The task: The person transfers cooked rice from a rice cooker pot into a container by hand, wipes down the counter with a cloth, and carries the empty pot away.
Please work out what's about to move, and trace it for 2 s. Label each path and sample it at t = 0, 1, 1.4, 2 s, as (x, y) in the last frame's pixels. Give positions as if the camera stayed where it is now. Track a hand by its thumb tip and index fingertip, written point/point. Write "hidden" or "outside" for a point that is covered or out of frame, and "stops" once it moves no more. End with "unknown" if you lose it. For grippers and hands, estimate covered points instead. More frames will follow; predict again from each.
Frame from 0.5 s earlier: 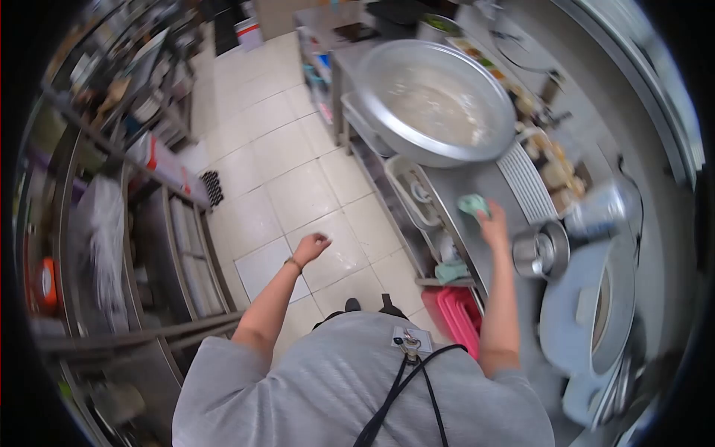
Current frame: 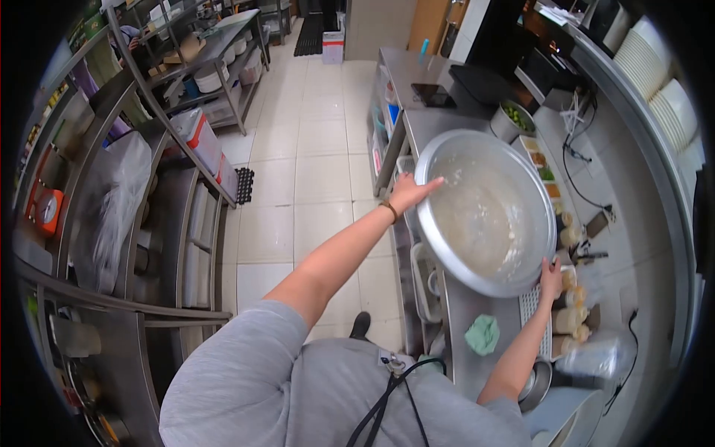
large metal rice pot: (485, 212) (279, 100) (256, 73) (222, 51)
left hand: (433, 184)/(414, 180) (224, 76)/(223, 73) (237, 64)/(234, 62) (201, 50)/(197, 50)
right hand: (543, 260)/(555, 260) (370, 127)/(365, 128) (371, 137)/(375, 137) (310, 56)/(311, 55)

